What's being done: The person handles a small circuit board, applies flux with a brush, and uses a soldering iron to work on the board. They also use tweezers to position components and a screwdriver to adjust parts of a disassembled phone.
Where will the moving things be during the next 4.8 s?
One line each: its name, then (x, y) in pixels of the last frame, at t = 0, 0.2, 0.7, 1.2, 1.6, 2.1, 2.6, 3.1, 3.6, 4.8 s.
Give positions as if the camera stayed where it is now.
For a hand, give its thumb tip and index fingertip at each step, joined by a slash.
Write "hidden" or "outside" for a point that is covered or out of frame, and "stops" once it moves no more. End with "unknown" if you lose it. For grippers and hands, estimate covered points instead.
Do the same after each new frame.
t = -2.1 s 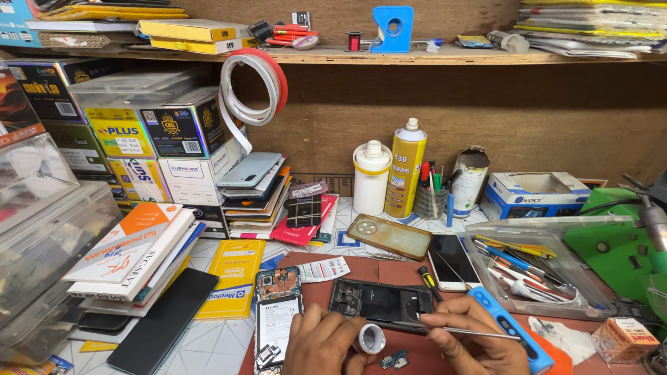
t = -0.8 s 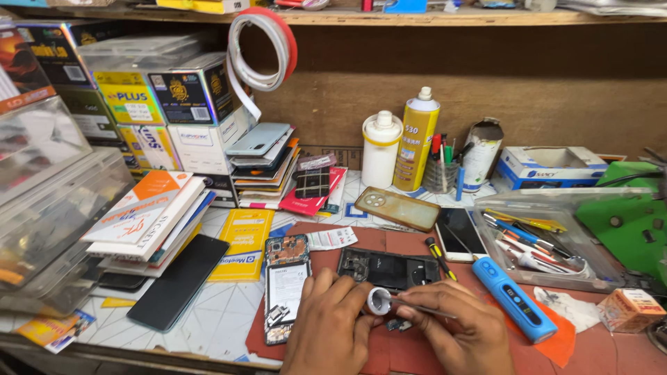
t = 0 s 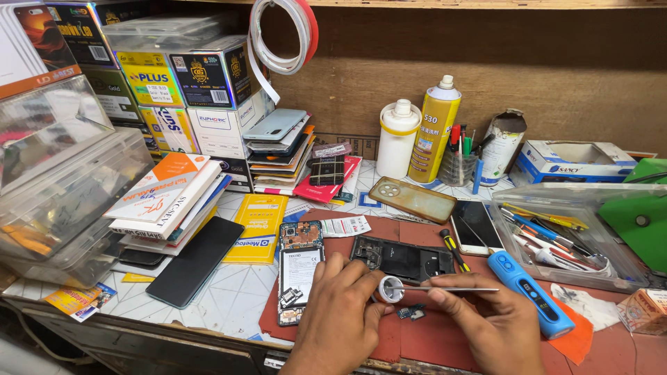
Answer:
metal tweezers: (448, 289) (449, 287) (437, 300) (450, 285) (465, 285) (453, 286) stops
left hand: (385, 307)/(383, 284) (386, 309)/(382, 286) (382, 312)/(379, 288) (380, 310)/(381, 287) (385, 312)/(375, 286) (391, 320)/(399, 288) (393, 324)/(399, 305) (393, 324)/(392, 316) stops
right hand: (439, 296)/(436, 281) (445, 293)/(443, 279) (427, 308)/(423, 293) (450, 293)/(446, 279) (460, 285)/(461, 276) (450, 286)/(454, 279) (456, 293)/(454, 277) (454, 292)/(454, 277) (455, 293)/(460, 276) (461, 295)/(478, 272)

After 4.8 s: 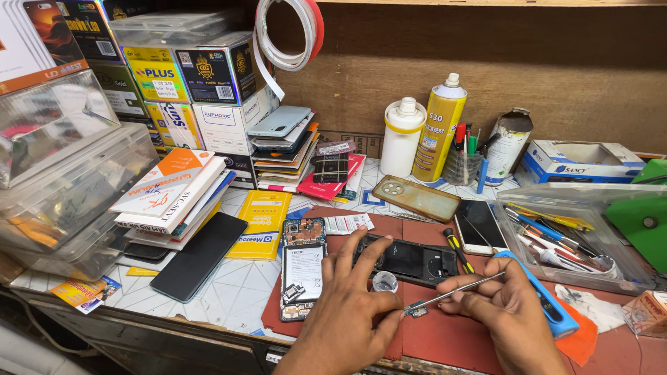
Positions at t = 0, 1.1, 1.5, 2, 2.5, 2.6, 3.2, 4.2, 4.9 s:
left hand: (397, 320)/(396, 314) (397, 320)/(396, 312) (398, 322)/(397, 314) (397, 322)/(397, 314) (396, 322)/(396, 314) (394, 321)/(397, 314) (394, 322)/(397, 314) (383, 325)/(397, 313) (383, 327)/(396, 313)
right hand: (466, 296)/(483, 273) (464, 296)/(484, 273) (464, 295)/(484, 273) (460, 296)/(480, 274) (465, 294)/(485, 273) (461, 296)/(482, 274) (460, 297)/(479, 276) (462, 295)/(481, 274) (461, 288)/(475, 259)

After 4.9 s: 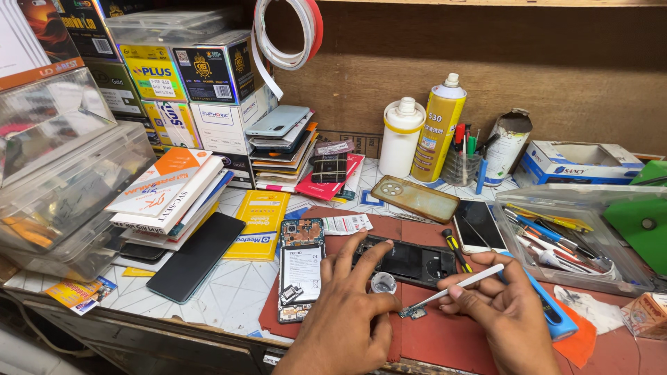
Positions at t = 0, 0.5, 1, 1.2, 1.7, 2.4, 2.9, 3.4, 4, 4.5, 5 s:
metal tweezers: (454, 288) (453, 289) (452, 287) (451, 287) (447, 287) (448, 290) (448, 293) (525, 294) (518, 295) (511, 297) (511, 297)
left hand: (382, 328)/(396, 314) (382, 329)/(396, 314) (382, 328)/(396, 314) (382, 328)/(395, 313) (381, 327)/(394, 313) (382, 328)/(393, 316) (382, 328)/(397, 311) (380, 332)/(397, 315) (398, 306)/(407, 294) (398, 308)/(405, 289) (402, 297)/(408, 282)
right hand: (461, 289)/(475, 259) (458, 289)/(471, 263) (450, 282)/(467, 262) (447, 280)/(468, 257) (442, 278)/(466, 256) (443, 276)/(472, 257) (443, 284)/(472, 258) (527, 273)/(573, 246) (490, 279)/(496, 247) unknown

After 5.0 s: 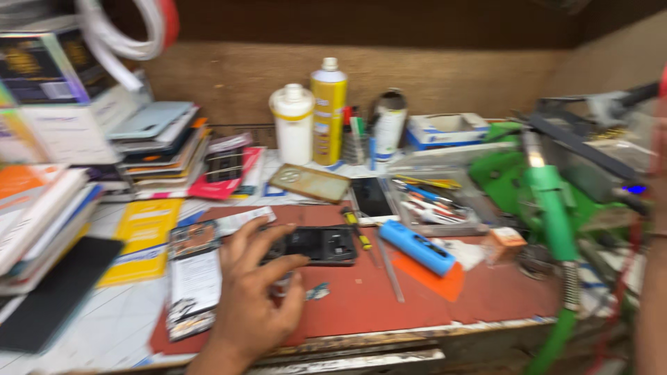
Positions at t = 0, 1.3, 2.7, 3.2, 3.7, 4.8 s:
left hand: (298, 281)/(301, 265) (284, 279)/(289, 271) (262, 249)/(272, 240) (270, 249)/(274, 243) (273, 256)/(279, 246) (271, 260)/(278, 247)
right hand: (644, 67)/(663, 53) outside outside unknown

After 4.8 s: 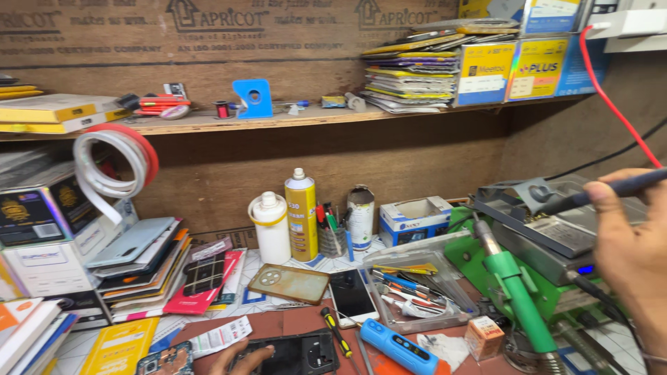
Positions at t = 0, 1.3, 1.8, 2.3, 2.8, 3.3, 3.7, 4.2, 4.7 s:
dark blue soldering iron: (604, 191) (571, 241) (387, 358) (395, 356) (401, 353) (385, 363) (388, 368) (380, 365) (382, 360)
left hand: (261, 366)/(267, 350) (273, 374)/(276, 362) outside outside outside outside outside outside outside
right hand: (597, 185)/(603, 196) (600, 241)/(591, 244) (392, 331)/(388, 336) (408, 332)/(400, 337) (404, 354)/(409, 336) (386, 369)/(395, 348) (389, 371)/(396, 350) (384, 370)/(388, 350) (388, 366)/(393, 350)

